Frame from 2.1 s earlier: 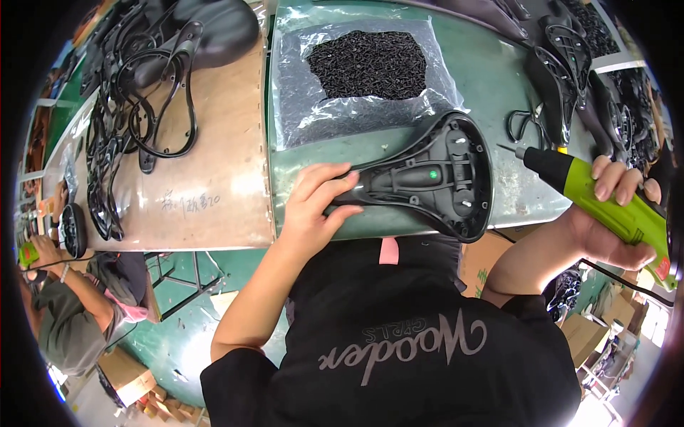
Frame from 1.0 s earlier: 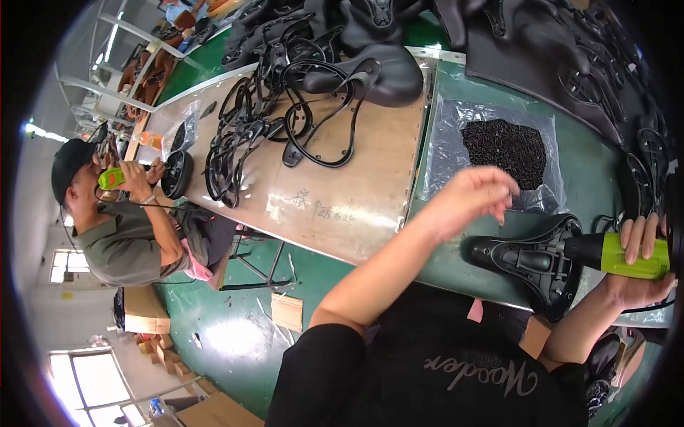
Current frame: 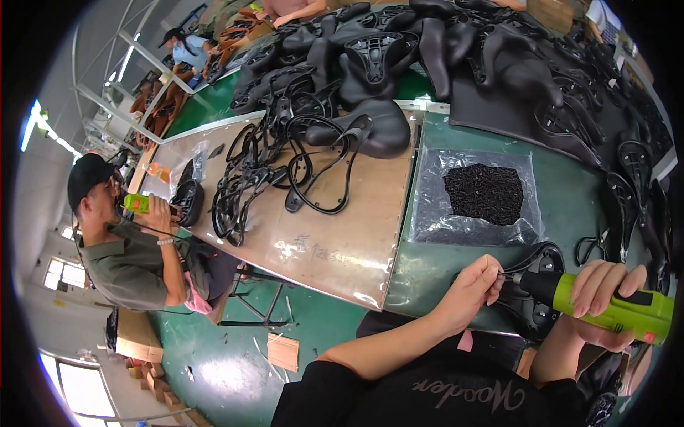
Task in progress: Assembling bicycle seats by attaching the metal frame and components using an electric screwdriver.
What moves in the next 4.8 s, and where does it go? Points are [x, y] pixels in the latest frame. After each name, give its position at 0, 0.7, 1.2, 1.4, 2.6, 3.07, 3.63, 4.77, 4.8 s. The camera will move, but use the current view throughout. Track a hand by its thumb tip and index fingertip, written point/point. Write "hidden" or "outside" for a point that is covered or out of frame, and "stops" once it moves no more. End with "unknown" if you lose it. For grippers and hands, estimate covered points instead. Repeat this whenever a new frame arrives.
green electric screwdriver: [598, 303] [604, 281] [576, 266] [566, 264] [561, 270] [544, 273] [510, 287] [516, 248] [516, 248]
black bicycle saddle with frame: [524, 294] [524, 294] [509, 288] [507, 289] [505, 289] [501, 288] [499, 286] [494, 292] [494, 292]
small black screw: [502, 273] [484, 271] hidden hidden hidden hidden hidden hidden hidden
left hand: [495, 266]/[498, 280] [475, 270]/[475, 242] [464, 302]/[465, 271] [464, 301]/[466, 273] [469, 303]/[472, 272] stops
right hand: [622, 344]/[626, 283] [645, 332]/[640, 257] [629, 307]/[600, 237] [619, 306]/[584, 238] [606, 314]/[581, 245] [592, 311]/[551, 257] [522, 357]/[490, 285] [573, 273]/[502, 220] [573, 274]/[502, 226]

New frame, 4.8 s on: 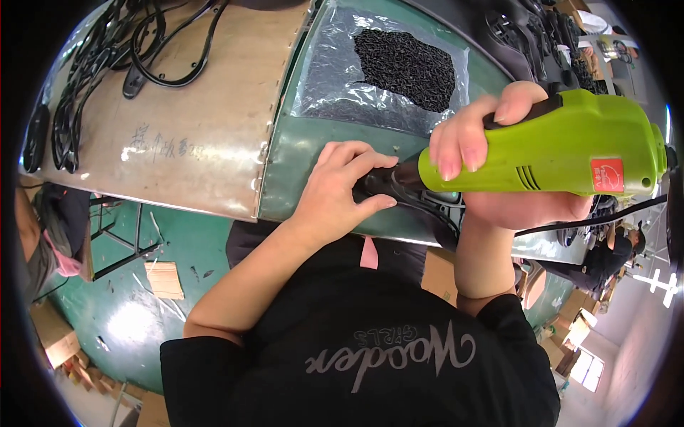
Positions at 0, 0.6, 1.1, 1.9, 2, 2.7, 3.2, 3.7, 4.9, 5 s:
green electric screwdriver: [529, 149] [565, 189] [561, 184] [552, 195] [559, 205] [555, 236] [562, 199] [556, 191] [530, 171] [528, 173]
black bicycle saddle with frame: [422, 195] [439, 191] [444, 191] [452, 189] [452, 189] [452, 189] [446, 194] [447, 192] [418, 194] [417, 193]
left hand: [386, 203]/[390, 162] [388, 204]/[393, 162] [388, 206]/[392, 166] [400, 218]/[404, 201] [403, 220]/[407, 204] [399, 214]/[411, 201] [384, 209]/[395, 154] [386, 201]/[392, 163] stops
right hand: [604, 219]/[515, 108] [631, 256]/[623, 158] [625, 252]/[615, 152] [627, 233]/[608, 174] [628, 240]/[610, 182] [623, 286]/[612, 240] [624, 253]/[609, 181] [624, 247]/[602, 176] [562, 181]/[528, 144] [552, 189]/[517, 152]

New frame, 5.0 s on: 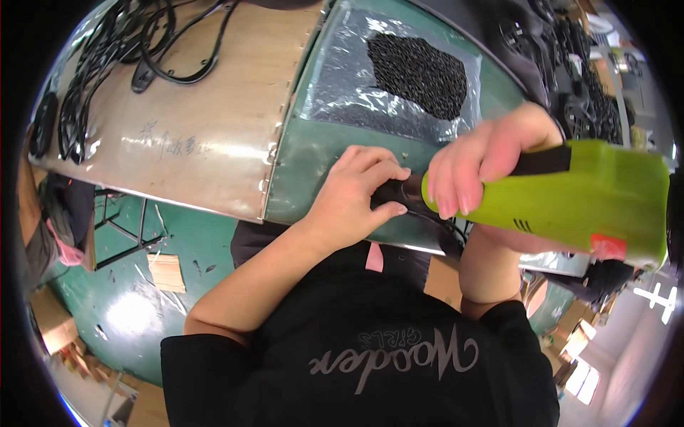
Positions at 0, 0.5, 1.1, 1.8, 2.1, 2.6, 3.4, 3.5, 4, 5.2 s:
green electric screwdriver: [534, 194] [531, 216] [527, 210] [552, 276] [597, 217] [568, 222] [565, 237] [566, 234] [569, 239] [559, 276]
black bicycle saddle with frame: [422, 203] [425, 206] [423, 205] [438, 207] [439, 205] [441, 202] [441, 202] [441, 202] [441, 202] [419, 198]
small black screw: hidden hidden hidden hidden hidden hidden [405, 68] [409, 75] [434, 231] hidden
left hand: [396, 208]/[401, 175] [400, 208]/[402, 175] [399, 208]/[401, 175] [397, 211]/[411, 172] [371, 207]/[386, 169] [390, 75]/[388, 62] [402, 65]/[399, 62] [409, 72]/[407, 69] [422, 227]/[429, 218] [389, 226]/[394, 213]
right hand: [557, 212]/[525, 171] [600, 274]/[491, 160] [547, 256]/[467, 161] [565, 287]/[522, 242] [639, 280]/[621, 199] [583, 254]/[558, 170] [559, 267]/[548, 192] [565, 262]/[554, 191] [623, 280]/[622, 223] [587, 335]/[598, 268]

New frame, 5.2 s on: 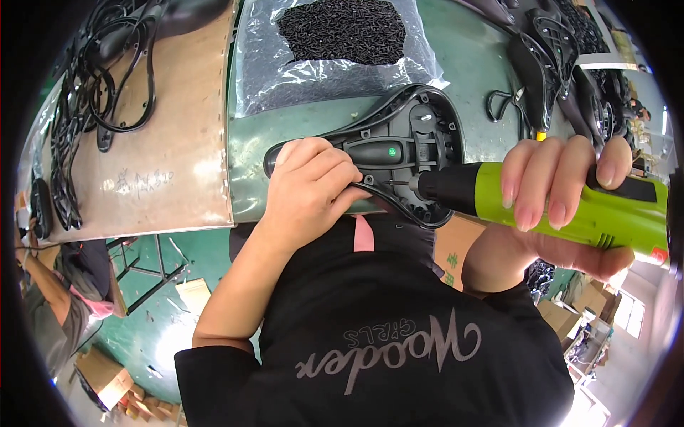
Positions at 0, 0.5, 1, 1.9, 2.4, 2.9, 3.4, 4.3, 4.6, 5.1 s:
green electric screwdriver: [556, 203] [513, 235] [488, 248] [472, 232] [557, 167] [558, 163] [594, 173] [567, 166] [559, 157] [531, 126]
small black screw: hidden hidden hidden hidden hidden hidden [383, 138] [383, 100] hidden hidden
left hand: [355, 193]/[350, 178] [358, 195]/[349, 181] [362, 195]/[354, 181] [364, 196]/[357, 181] [338, 63]/[330, 48] [322, 25]/[321, 23] [365, 91]/[369, 125] [357, 111]/[357, 89] [349, 143]/[350, 119] [347, 139]/[349, 122]
right hand: [615, 285]/[609, 181] [542, 370]/[547, 227] [507, 370]/[516, 261] [501, 350]/[435, 235] [558, 232]/[537, 119] [573, 202]/[541, 125] [640, 228]/[633, 158] [625, 270]/[635, 160] [628, 255]/[620, 125] [612, 267]/[586, 96]

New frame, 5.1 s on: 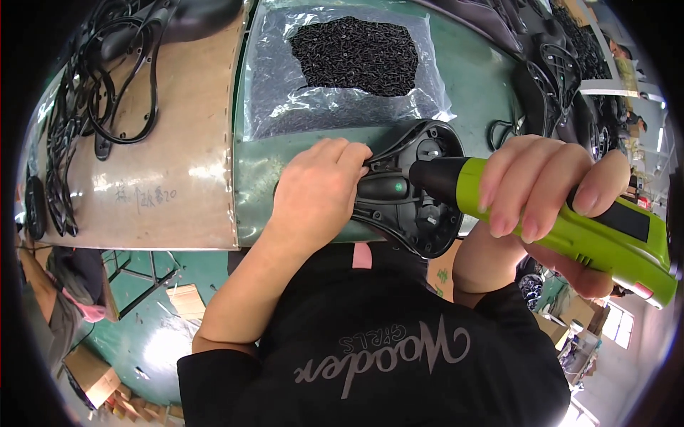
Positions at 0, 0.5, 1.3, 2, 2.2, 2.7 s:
green electric screwdriver: [545, 213] [522, 214] [504, 155] [517, 84] [518, 68] [544, 164]
right hand: [588, 329]/[600, 209] [549, 326]/[517, 219] [581, 280]/[493, 96] [627, 131]/[481, 23] [623, 105]/[491, 30] [641, 289]/[539, 78]

